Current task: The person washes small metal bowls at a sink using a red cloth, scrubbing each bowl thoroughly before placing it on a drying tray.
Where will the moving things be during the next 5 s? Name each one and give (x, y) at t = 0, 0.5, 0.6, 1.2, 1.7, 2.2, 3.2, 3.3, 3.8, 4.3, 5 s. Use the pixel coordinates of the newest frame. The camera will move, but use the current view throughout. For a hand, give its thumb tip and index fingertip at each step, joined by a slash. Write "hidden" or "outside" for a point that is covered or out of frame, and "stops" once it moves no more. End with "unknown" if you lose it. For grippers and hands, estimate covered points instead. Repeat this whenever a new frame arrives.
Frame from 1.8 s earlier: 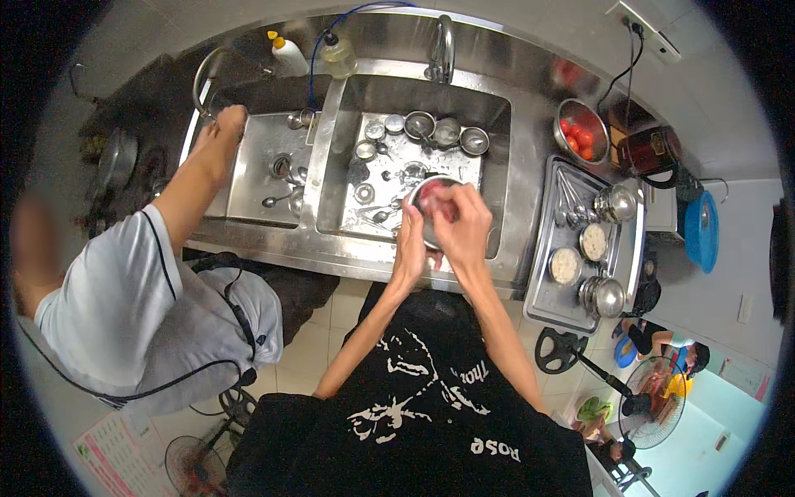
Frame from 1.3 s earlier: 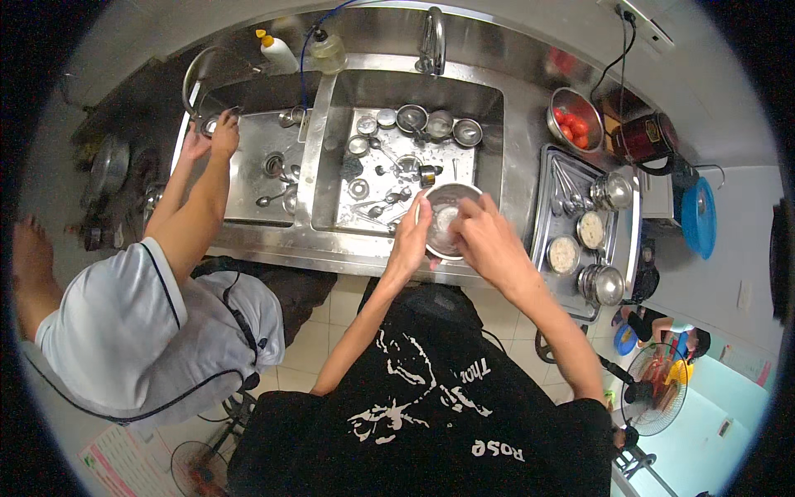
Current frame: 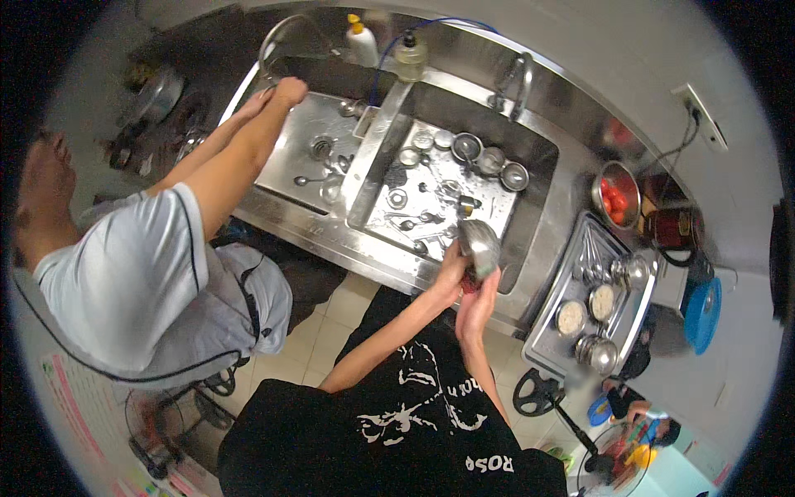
red scrubbing cloth: (471, 283) (480, 276) (482, 279) (491, 296) (498, 290) (493, 303) (530, 269) (532, 256) (506, 254) (436, 266) (453, 271)
small steel bowl: (478, 246) (356, 188) (337, 173) (331, 195) hidden hidden hidden hidden hidden hidden hidden
small steel bowl: (491, 160) (491, 160) (491, 160) (491, 160) (491, 160) (491, 160) (499, 200) (495, 213) (466, 233) (447, 262) (458, 262)
left hand: (471, 249)/(477, 239) (357, 200)/(352, 192) (335, 188)/(325, 183) (328, 200)/(320, 201) (415, 181)/(409, 178) (479, 170)/(490, 176) (486, 215)/(493, 219) (477, 224)/(482, 229) (458, 250)/(443, 218) (413, 249)/(430, 242) (427, 245)/(440, 236)
right hand: (493, 272)/(489, 255) (500, 269)/(490, 258) (500, 272)/(492, 260) (510, 294)/(504, 285) (516, 289)/(509, 279) (503, 306)/(496, 298) (543, 270)/(538, 257) (544, 257)/(541, 243) (504, 253)/(513, 242) (438, 285)/(430, 264) (453, 276)/(451, 259)

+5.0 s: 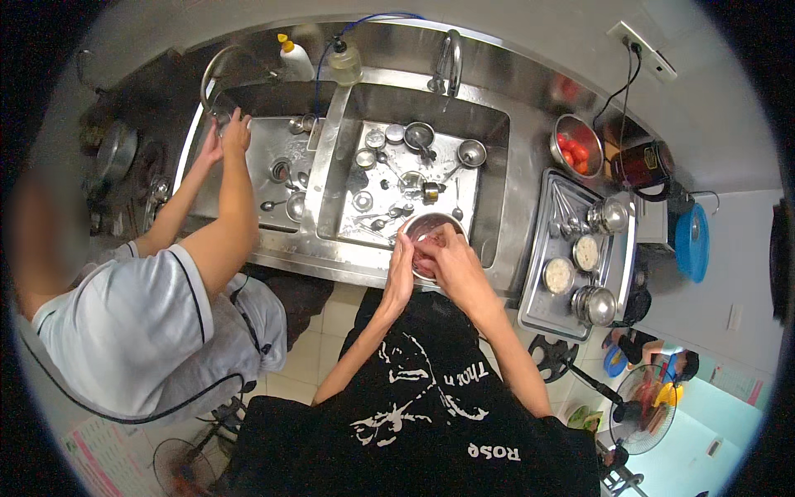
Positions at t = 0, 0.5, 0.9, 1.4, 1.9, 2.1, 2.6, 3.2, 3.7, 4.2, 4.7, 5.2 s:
red scrubbing cloth: (426, 255) (437, 230) (422, 241) (422, 206) (418, 211) (419, 241) (444, 217) (460, 204) (439, 203) (438, 193) (477, 208) (460, 181)
small steel bowl: (431, 246) (429, 238) (427, 229) (421, 215) (428, 217) (431, 221) (441, 229) (445, 230) (445, 240) (446, 234) (440, 214) (436, 213)
left hand: (396, 236)/(408, 225) (400, 227)/(403, 216) (399, 222)/(406, 210) (391, 216)/(396, 203) (391, 219)/(407, 204) (387, 216)/(411, 207) (418, 208)/(423, 204) (444, 240)/(437, 215) (442, 239)/(454, 240) (443, 238)/(453, 239) (447, 225)/(428, 212) (433, 196)/(432, 184)
right hand: (428, 260)/(422, 243) (434, 240)/(433, 231) (423, 241)/(420, 230) (423, 204)/(425, 194) (422, 214)/(426, 204) (422, 245)/(421, 233) (453, 236)/(446, 223) (466, 215)/(463, 200) (450, 215)/(435, 201) (451, 205)/(438, 198) (454, 222)/(469, 214) (455, 214)/(458, 199)

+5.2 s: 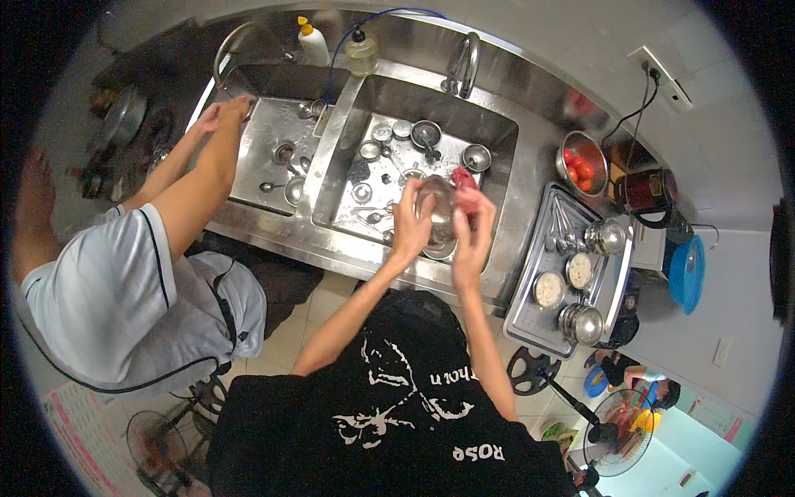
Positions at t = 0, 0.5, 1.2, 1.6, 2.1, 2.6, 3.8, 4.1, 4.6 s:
red scrubbing cloth: (463, 183) (439, 212) (426, 219) (455, 259) (471, 268) (466, 290) (472, 192) (466, 210) (446, 202)
small steel bowl: (435, 211) (405, 214) (332, 195) (289, 184) hidden hidden hidden hidden hidden
small steel ladle: (464, 168) (464, 168) (464, 168) (464, 168) (464, 168) (464, 168) (449, 207) (446, 201) (439, 217)
left hand: (434, 194)/(434, 182) (416, 215)/(429, 212) (335, 200)/(326, 197) (289, 193)/(274, 192) (311, 167)/(304, 166) (459, 181)/(451, 175) (428, 226)/(429, 235) (430, 220)/(424, 228) (441, 235)/(437, 240)
right hand: (454, 215)/(459, 201) (443, 229)/(440, 213) (436, 214)/(433, 207) (475, 259)/(470, 248) (491, 271)/(482, 262) (481, 292)/(471, 284) (477, 189)/(471, 185) (472, 213)/(474, 201) (452, 211)/(451, 206)

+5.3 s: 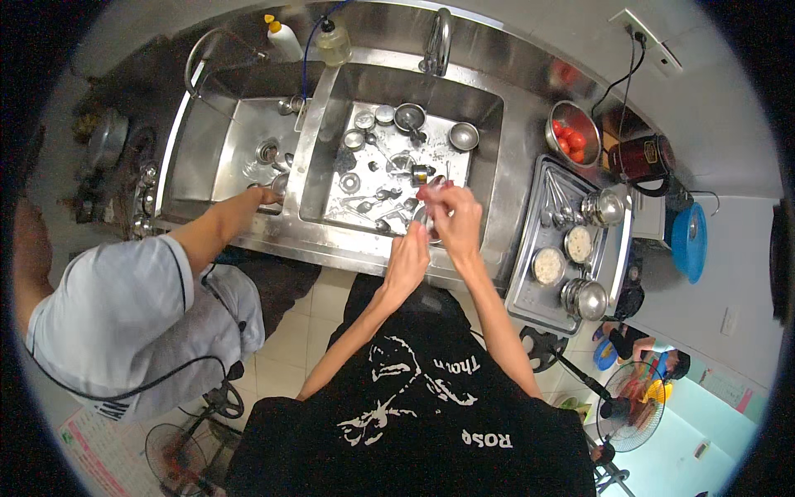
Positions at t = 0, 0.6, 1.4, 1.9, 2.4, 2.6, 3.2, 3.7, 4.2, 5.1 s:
red scrubbing cloth: (432, 195) (452, 170) (392, 207) (423, 202) (444, 250) (455, 259) (458, 270) (466, 280) (492, 203) (437, 201)
small steel bowl: (463, 135) (463, 135) (463, 135) (463, 135) (463, 135) (463, 135) (463, 135) (458, 138) (455, 183) (439, 220)
small steel ladle: (427, 211) (434, 206) (400, 202) (304, 189) (283, 183) (278, 185) hidden hidden hidden hidden
left hand: (425, 226)/(422, 235) (424, 233)/(420, 241) (375, 223)/(374, 226) (295, 212)/(298, 215) (289, 197)/(278, 197) (286, 192)/(278, 195) (455, 155)/(451, 163) (455, 153)/(463, 151) (436, 192)/(431, 177) (414, 200)/(423, 193)
right hand: (441, 198)/(436, 192) (462, 179)/(454, 171) (408, 209)/(403, 199) (420, 197)/(423, 190) (448, 244)/(452, 235) (459, 256)/(463, 249) (465, 269)/(457, 262) (472, 279)/(464, 275) (503, 198)/(504, 185) (444, 218)/(444, 201)

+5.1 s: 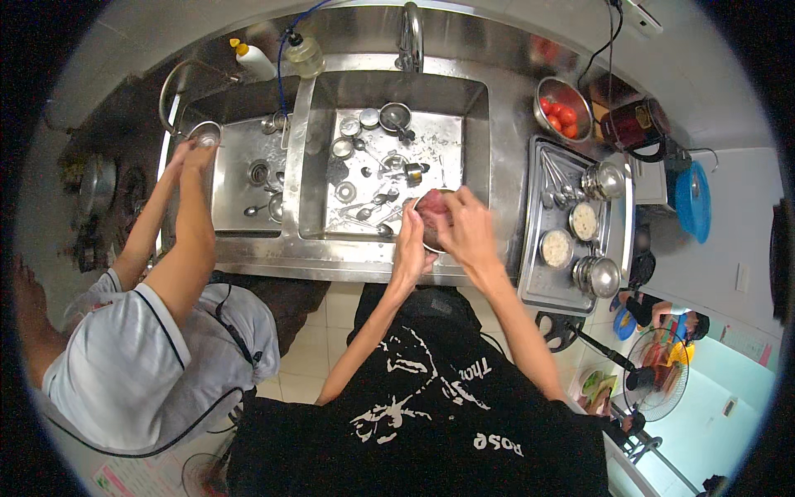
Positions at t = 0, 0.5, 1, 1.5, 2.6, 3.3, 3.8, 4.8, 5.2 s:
red scrubbing cloth: (432, 205) (415, 244) (427, 229) (423, 251) (419, 260) (484, 203) (428, 223) (460, 216) (472, 205)
small steel bowl: (437, 224) (422, 231) (427, 238) (430, 238) (430, 237) (437, 232) (428, 229) (439, 225) (444, 203)
left hand: (409, 207)/(417, 197) (393, 219)/(404, 208) (399, 225)/(405, 206) (388, 224)/(404, 207) (387, 227)/(407, 214) (421, 222)/(417, 207) (424, 226)/(439, 219) (426, 220)/(409, 209) (429, 196)/(429, 190)
right hand: (442, 221)/(440, 204) (418, 242)/(418, 231) (423, 250)/(422, 230) (423, 252)/(419, 236) (419, 262)/(420, 246) (488, 205)/(483, 190) (450, 226)/(435, 224) (451, 220)/(452, 196) (448, 216)/(465, 189)

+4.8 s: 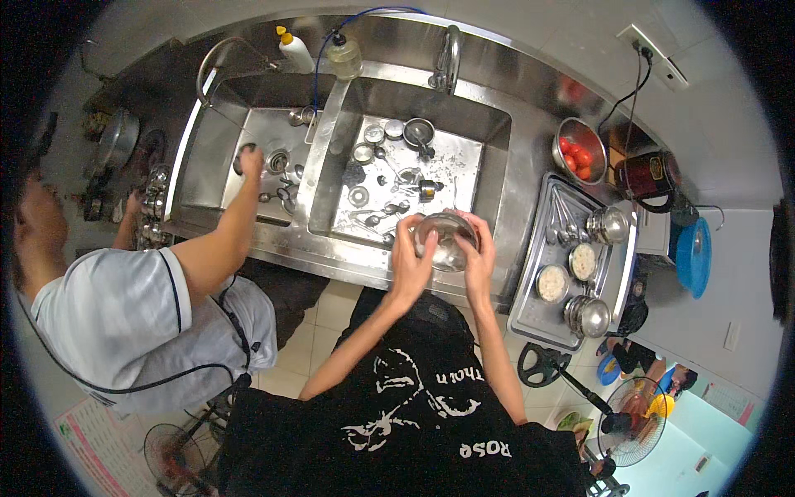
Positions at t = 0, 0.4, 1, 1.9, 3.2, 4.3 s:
red scrubbing cloth: (465, 236) (478, 225) (443, 206) (434, 268) (474, 296) (526, 302)
small steel bowl: (443, 241) (452, 221) (428, 228) (266, 192) hidden hidden
left hand: (432, 234)/(418, 221) (439, 213)/(440, 207) (426, 228)/(437, 218) (277, 199)/(273, 201) (572, 244)/(562, 221) (598, 217)/(588, 215)
right hand: (456, 238)/(460, 215) (455, 233)/(474, 210) (452, 223)/(443, 203) (459, 265)/(449, 250) (491, 293)/(483, 282) (539, 300)/(533, 288)

